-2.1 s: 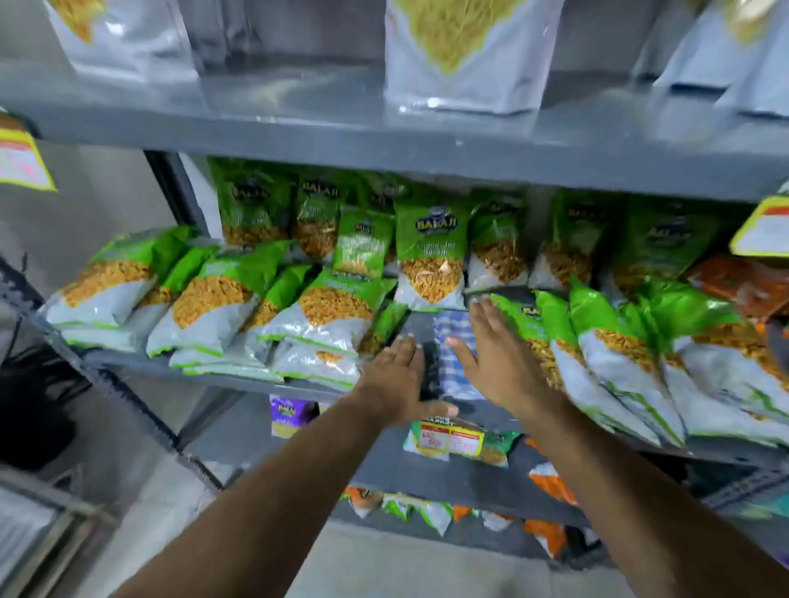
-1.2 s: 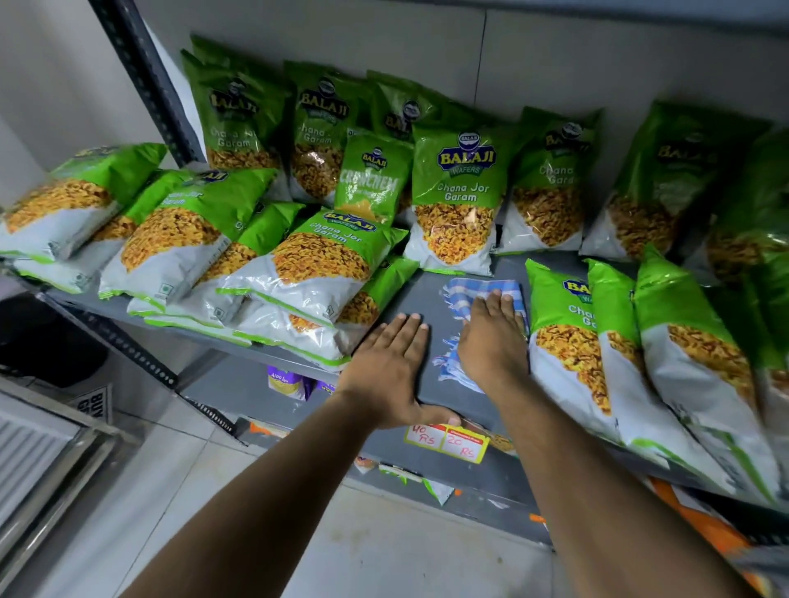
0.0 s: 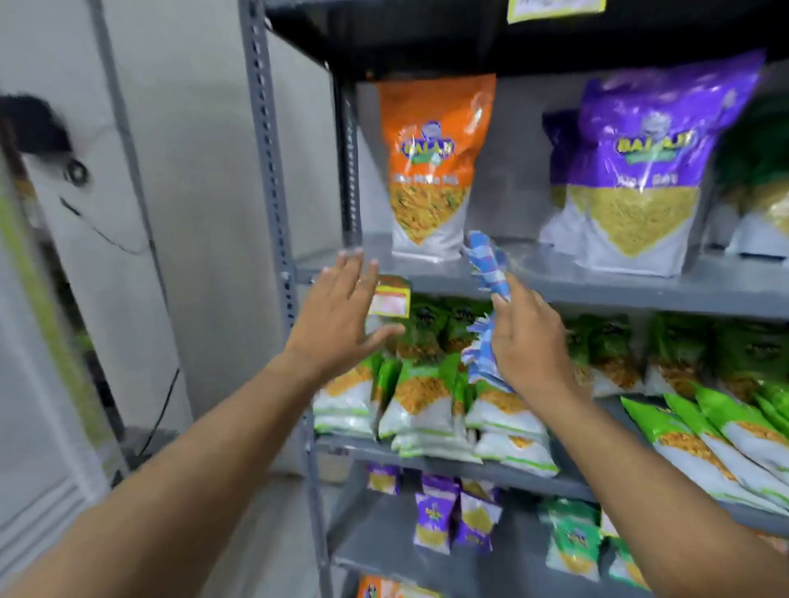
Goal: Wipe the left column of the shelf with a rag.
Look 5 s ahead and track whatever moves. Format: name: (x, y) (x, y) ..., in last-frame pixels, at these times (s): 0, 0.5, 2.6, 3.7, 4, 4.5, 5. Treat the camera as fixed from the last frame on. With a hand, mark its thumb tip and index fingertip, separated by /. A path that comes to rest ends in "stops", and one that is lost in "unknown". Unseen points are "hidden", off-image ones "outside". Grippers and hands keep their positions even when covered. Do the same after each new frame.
blue and white checked rag: (488, 302) (367, 189) (362, 240) (356, 240) (352, 255) (355, 244) (356, 260)
left hand: (403, 323)/(367, 265) (306, 156)/(267, 104) (293, 164)/(280, 121) (295, 167)/(283, 124) (294, 167)/(278, 123) (294, 180)/(271, 130) (296, 181)/(271, 131)
right hand: (501, 297)/(498, 271) (374, 184)/(368, 159) (360, 238)/(361, 240) (330, 227)/(335, 237) (327, 242)/(329, 245) (342, 229)/(340, 234) (327, 241)/(331, 245)

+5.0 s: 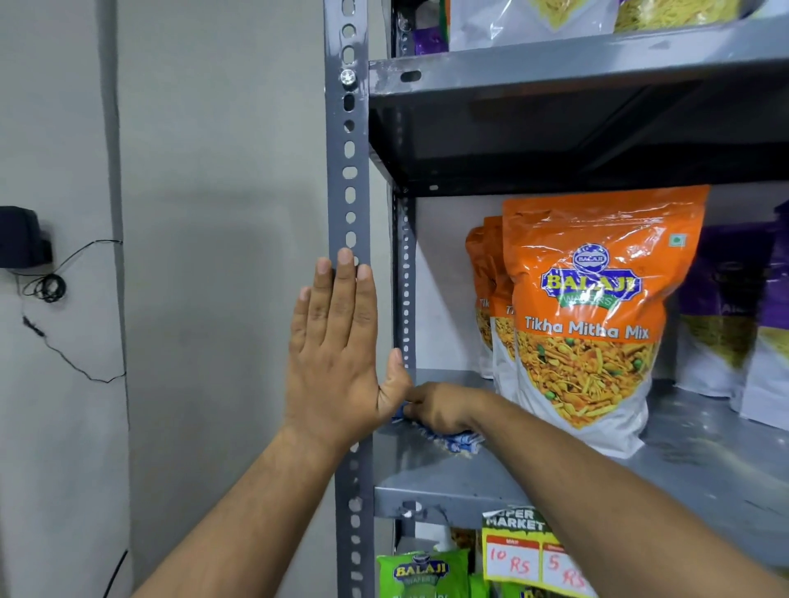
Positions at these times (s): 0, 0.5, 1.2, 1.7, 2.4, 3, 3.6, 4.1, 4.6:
blue and white checked rag: (444, 435) (446, 416) (451, 436) (449, 453) (448, 450) (449, 485) (447, 497) (467, 463) (450, 440)
left hand: (390, 342)/(354, 265) (408, 341)/(370, 268) stops
right hand: (399, 407)/(399, 408) (420, 386)/(422, 396) (422, 393)/(419, 410) (438, 418)/(443, 435) (417, 406)/(420, 420) (409, 459)/(399, 460) (407, 467)/(407, 485) (440, 423)/(422, 439) (417, 427)/(413, 418)

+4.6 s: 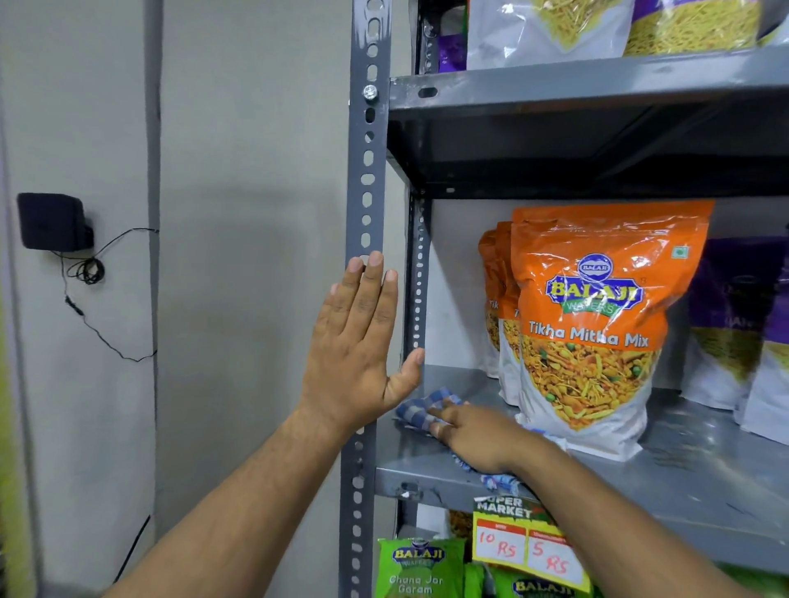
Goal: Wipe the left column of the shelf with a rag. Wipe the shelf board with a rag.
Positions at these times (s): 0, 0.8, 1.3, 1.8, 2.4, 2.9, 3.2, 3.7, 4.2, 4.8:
blue and white checked rag: (450, 432) (483, 417) (473, 471) (479, 482) (526, 528) (586, 550) (569, 552) (666, 563) (682, 576) (655, 564)
left hand: (415, 338)/(381, 271) (415, 337)/(382, 272) (418, 336)/(382, 270) (418, 338)/(382, 273) (472, 464)/(445, 372) (519, 525)/(449, 435) (517, 514)/(452, 465) (515, 505)/(454, 466) (524, 509)/(455, 468) (600, 512)/(499, 473)
right hand: (419, 417)/(417, 409) (461, 420)/(463, 416) (468, 422)/(467, 436) (435, 436)/(434, 432) (469, 473)/(474, 457) (551, 464)/(548, 455) (529, 473)/(532, 465) (631, 469)/(630, 488) (652, 483)/(640, 483) (611, 466)/(614, 488)

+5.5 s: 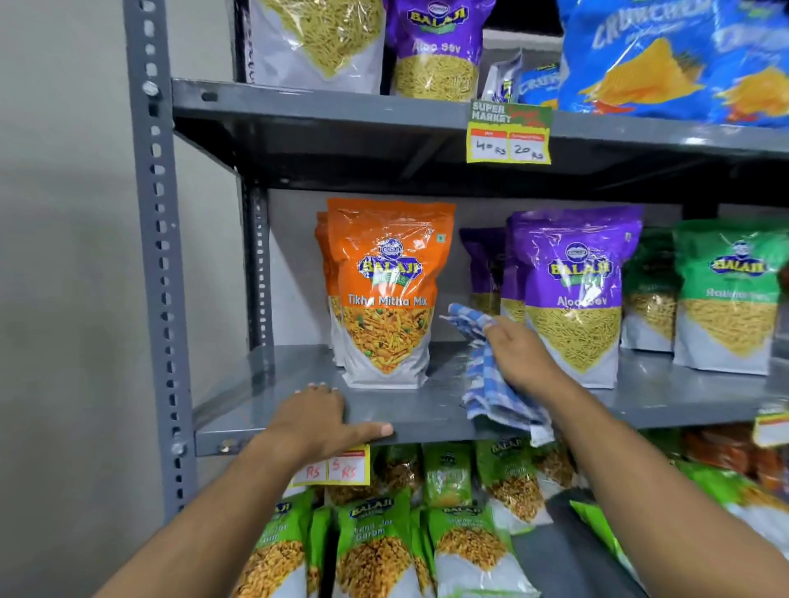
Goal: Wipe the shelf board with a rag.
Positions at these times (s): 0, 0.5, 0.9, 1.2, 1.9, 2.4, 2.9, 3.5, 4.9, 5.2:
blue and white checked rag: (493, 376) (460, 354) (445, 351) (450, 353) (471, 381) (467, 379) (480, 388) (479, 388) (502, 384) (490, 406)
left hand: (390, 428)/(336, 425) (419, 431)/(358, 400) (419, 429)/(356, 374) (417, 432)/(356, 374) (419, 429)/(358, 380) (419, 428)/(358, 383) (419, 428)/(355, 384) (420, 429)/(356, 393) stops
right hand: (488, 323)/(479, 337) (455, 328)/(454, 329) (427, 344)/(427, 341) (422, 341)/(420, 344) (441, 368)/(433, 368) (439, 367)/(429, 363) (458, 378)/(442, 375) (462, 378)/(446, 374) (483, 356)/(469, 363) (463, 387)/(449, 378)

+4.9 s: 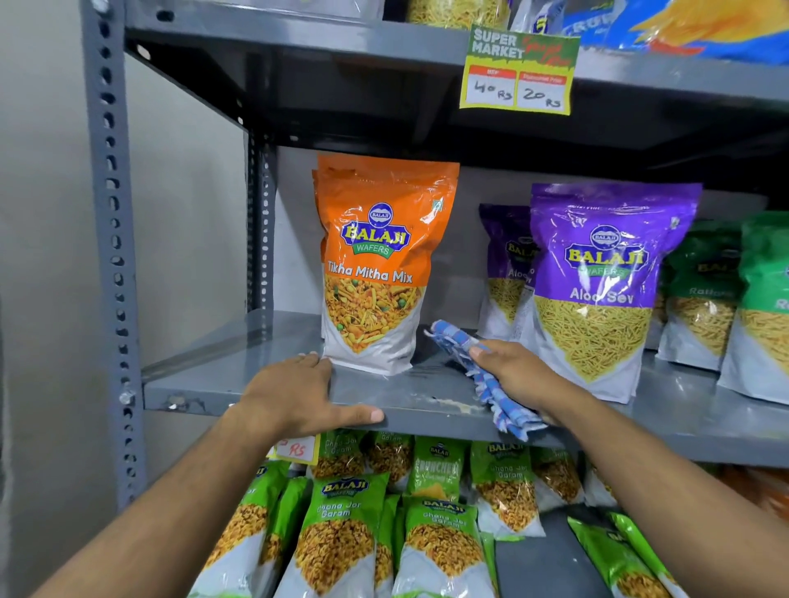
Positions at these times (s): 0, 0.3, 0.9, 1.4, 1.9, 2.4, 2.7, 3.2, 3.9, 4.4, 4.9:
blue and white checked rag: (487, 380) (471, 402) (475, 430) (480, 417) (489, 413) (492, 421) (458, 405) (502, 457) (548, 458) (672, 482) (655, 474)
left hand: (379, 417)/(329, 365) (377, 417)/(327, 368) (379, 418)/(330, 374) (378, 418)/(330, 372) (384, 423)/(333, 385) (382, 417)/(328, 376) (380, 414)/(330, 363) (398, 421)/(372, 389) (510, 444)/(448, 366) (565, 444)/(475, 380) (578, 442)/(497, 405)
right hand: (470, 345)/(454, 352) (442, 377)/(433, 366) (436, 390)/(423, 401) (451, 376)/(447, 371) (465, 352)/(465, 370) (464, 363)/(472, 388) (422, 364)/(419, 369) (459, 400)/(460, 386) (530, 402)/(531, 409) (652, 421)/(633, 416) (645, 424)/(624, 417)

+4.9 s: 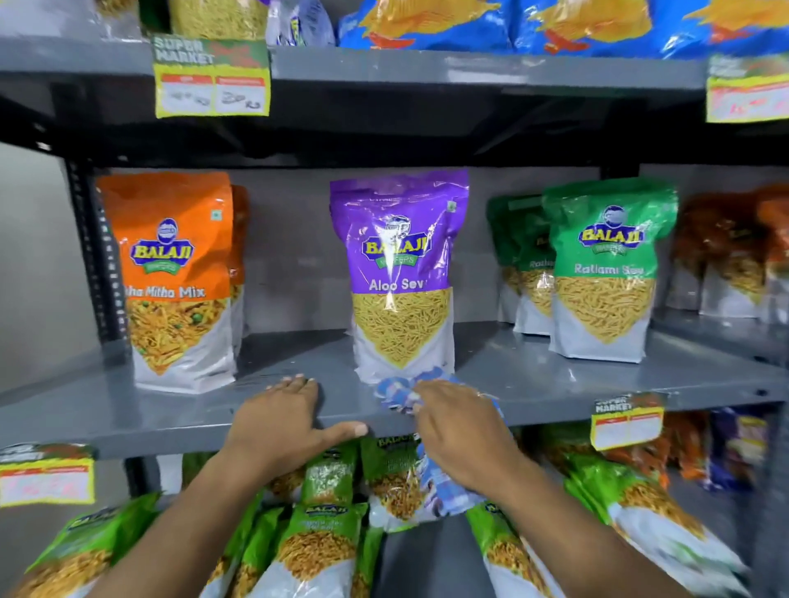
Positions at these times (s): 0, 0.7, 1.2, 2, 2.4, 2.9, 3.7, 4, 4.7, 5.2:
blue and white checked rag: (434, 450) (477, 442) (526, 318) (479, 331) (483, 337) (496, 346) (485, 351) (512, 364) (538, 371) (549, 382)
left hand: (363, 431)/(314, 405) (413, 424)/(347, 404) (423, 421)/(352, 397) (420, 426)/(347, 375) (422, 421)/(350, 369) (423, 419)/(351, 373) (421, 425)/(350, 383) (419, 421)/(350, 388) stops
right hand: (420, 404)/(417, 398) (461, 400)/(459, 405) (507, 269)/(512, 282) (463, 322)/(460, 332) (448, 327)/(443, 340) (473, 326)/(484, 341) (450, 342)/(452, 351) (477, 353)/(475, 363) (508, 351)/(507, 363) (507, 354)/(505, 374)

